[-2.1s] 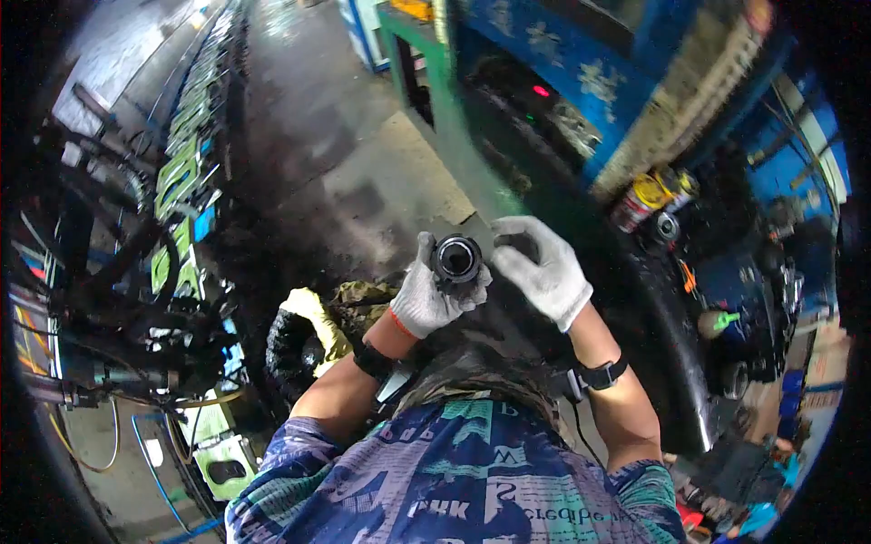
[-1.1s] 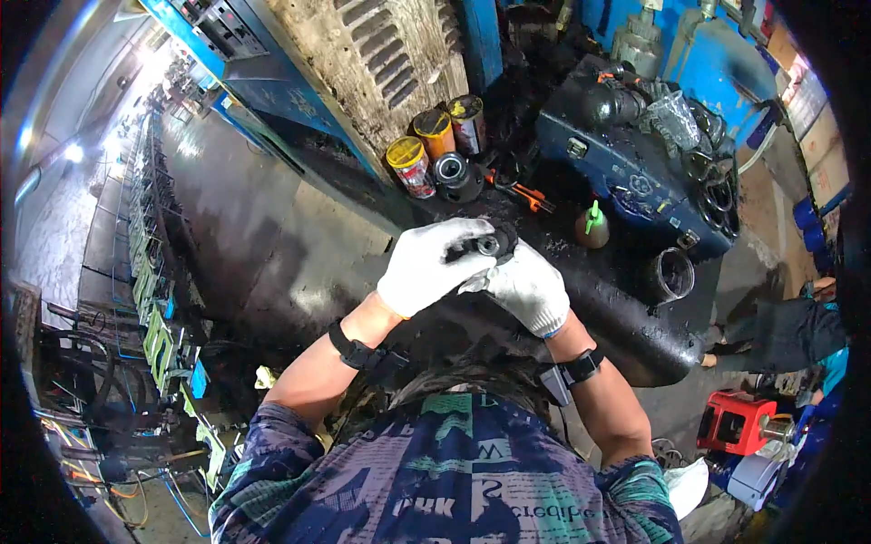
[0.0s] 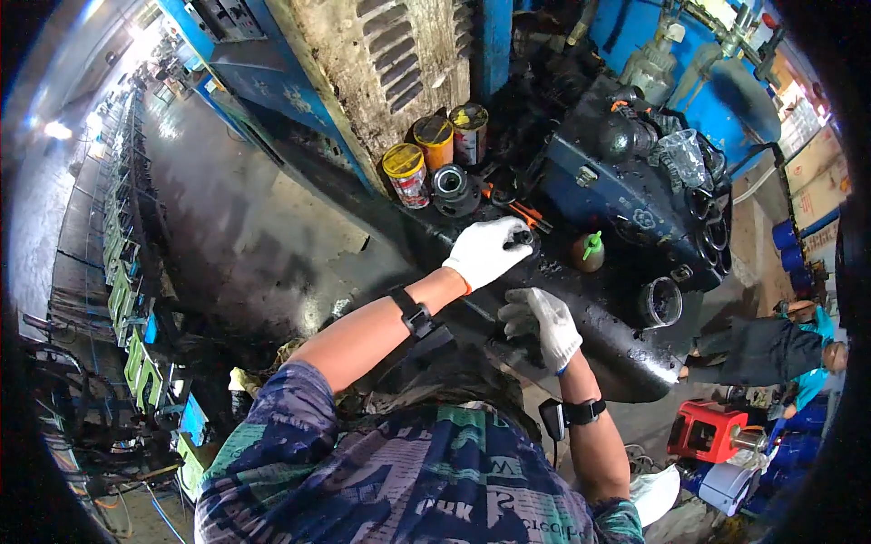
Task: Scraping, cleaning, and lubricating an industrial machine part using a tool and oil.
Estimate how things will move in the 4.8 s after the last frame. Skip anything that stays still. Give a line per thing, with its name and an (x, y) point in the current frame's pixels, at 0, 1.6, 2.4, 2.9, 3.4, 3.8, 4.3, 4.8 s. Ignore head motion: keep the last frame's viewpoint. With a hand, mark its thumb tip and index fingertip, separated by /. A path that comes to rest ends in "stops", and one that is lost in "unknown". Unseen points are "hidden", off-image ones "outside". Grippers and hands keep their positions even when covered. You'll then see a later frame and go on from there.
black metal nozzle with shiny rim: (450, 184) (284, 279) (197, 384) (191, 377) (178, 396) (173, 386) (170, 350) (166, 380)
left hand: (528, 249)/(521, 230) (258, 299)/(298, 206) (214, 385)/(206, 363) (192, 367)/(196, 373) (176, 394)/(176, 395) (169, 384)/(169, 386) (167, 346)/(170, 355) (175, 386)/(176, 388)
right hand: (531, 291)/(511, 295) (460, 310)/(448, 317) (238, 370)/(226, 344) (200, 382)/(187, 367) (177, 400)/(172, 390) (172, 389)/(171, 382) (172, 353)/(169, 343) (166, 379)/(163, 379)

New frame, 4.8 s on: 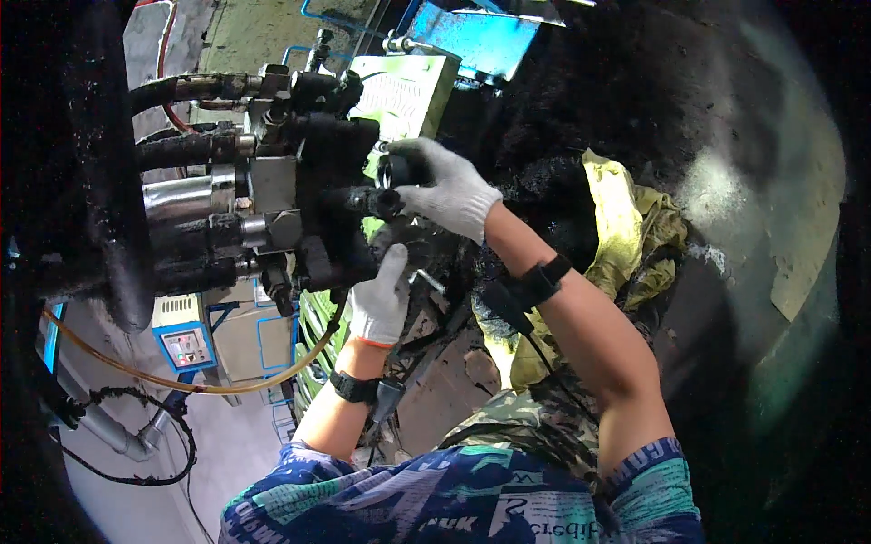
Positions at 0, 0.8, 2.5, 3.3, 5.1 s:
left hand: (397, 246)/(403, 221) (326, 236)/(323, 223) (383, 194)/(392, 184) (359, 243)/(361, 227) (419, 166)/(390, 145)
right hand: (394, 197)/(397, 155) (372, 194)/(362, 190) (400, 196)/(395, 162) (371, 186)/(361, 174) (685, 421)/(671, 416)

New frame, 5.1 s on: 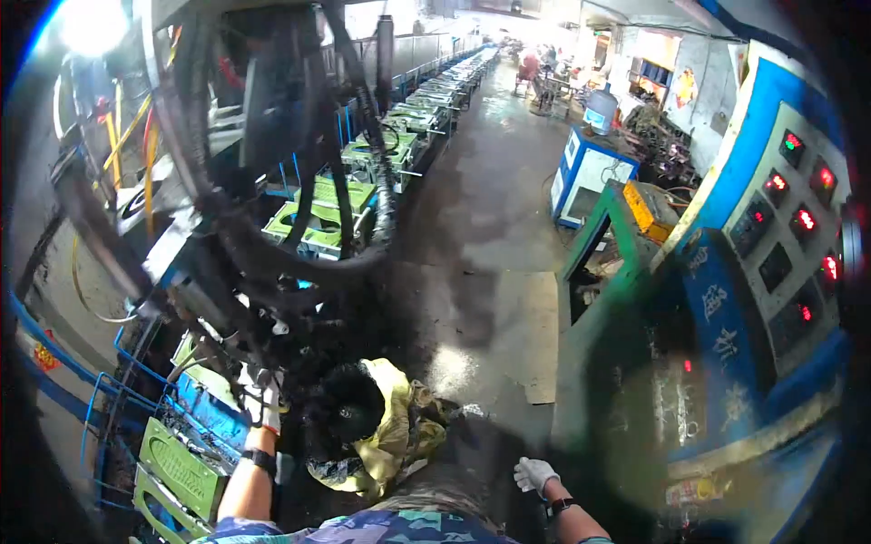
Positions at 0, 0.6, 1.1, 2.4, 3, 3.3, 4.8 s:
left hand: (273, 382)/(255, 368) (254, 347)/(253, 337) (288, 359)/(288, 351) (301, 407)/(302, 393) (274, 389)/(279, 382) (288, 375)/(280, 364) outside/(687, 543)
right hand: (520, 458)/(513, 470) (527, 535)/(519, 543) outside outside outside outside outside

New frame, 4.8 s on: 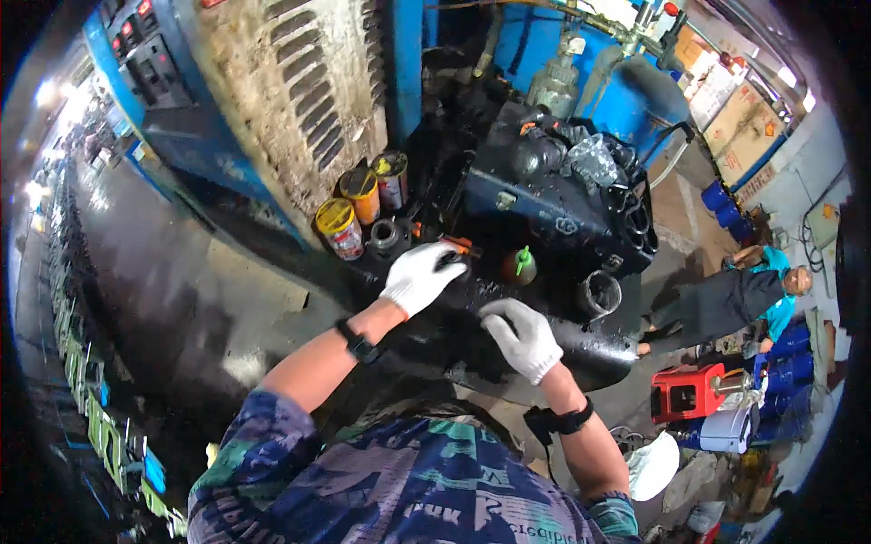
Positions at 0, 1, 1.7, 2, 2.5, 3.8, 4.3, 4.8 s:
black metal nozzle with shiny rim: (448, 260) (342, 231) (575, 289) (657, 375) (706, 406) (732, 332) (703, 355) (692, 387)
dark metal scissors used as a scraper: hidden hidden (644, 388) (679, 443) (693, 431) hidden (711, 375) (706, 388)
left hand: (457, 266)/(448, 252) (323, 213)/(343, 217) (558, 261)/(581, 284) (655, 346)/(663, 361) (719, 381)/(718, 399) (732, 318)/(733, 327) (701, 342)/(704, 346) (691, 383)/(690, 381)
right hand: (489, 322)/(485, 314) (449, 217)/(455, 208) (664, 437)/(675, 430) (677, 463)/(685, 457) (689, 441)/(693, 440) (724, 340)/(720, 342) (710, 367)/(702, 368) (686, 391)/(683, 387)

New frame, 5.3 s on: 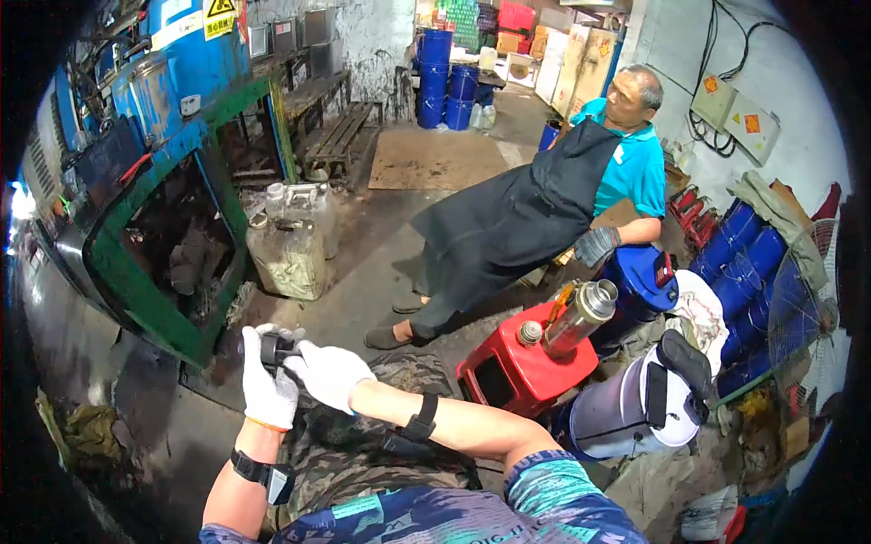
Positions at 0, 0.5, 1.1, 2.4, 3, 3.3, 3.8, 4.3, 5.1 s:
black metal nozzle with shiny rim: (274, 351) (274, 344) (272, 326) (267, 355) (200, 309) (215, 307) (218, 327) (257, 352) (290, 405)
dark metal scissors used as a scraper: (293, 354) (295, 343) (295, 327) (298, 391) (278, 336) (261, 310) (272, 324) (283, 336) (301, 397)
left hand: (244, 330)/(269, 330) (246, 333)/(270, 327) (255, 322)/(271, 313) (248, 332)/(267, 336) (175, 291)/(210, 250) (185, 283)/(230, 252) (225, 316)/(225, 308) (275, 357)/(264, 347) (303, 411)/(296, 408)
right hand: (288, 358)/(299, 359) (290, 355)/(305, 359) (291, 340)/(303, 343) (269, 363)/(274, 383) (284, 346)/(292, 363) (271, 322)/(274, 324) (277, 363)/(294, 387) (283, 340)/(306, 336) (307, 400)/(321, 397)

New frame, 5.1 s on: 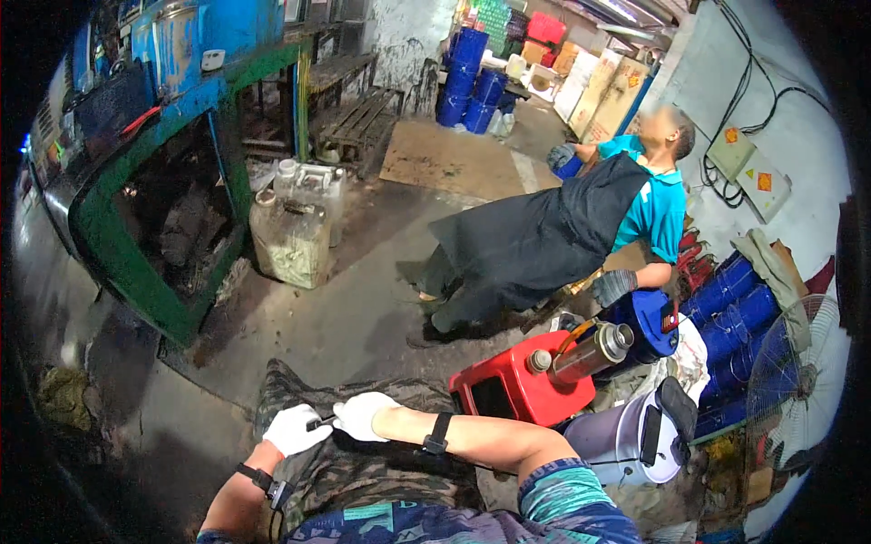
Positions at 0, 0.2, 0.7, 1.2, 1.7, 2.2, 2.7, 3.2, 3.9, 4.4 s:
right hand: (339, 425)/(351, 419) (361, 421)/(365, 414) (356, 421)/(341, 417) (350, 420)/(344, 414) (358, 428)/(344, 431) (343, 423)/(361, 421) (365, 419)/(354, 413) (356, 427)/(344, 423) (357, 424)/(342, 420) (356, 405)/(349, 402)

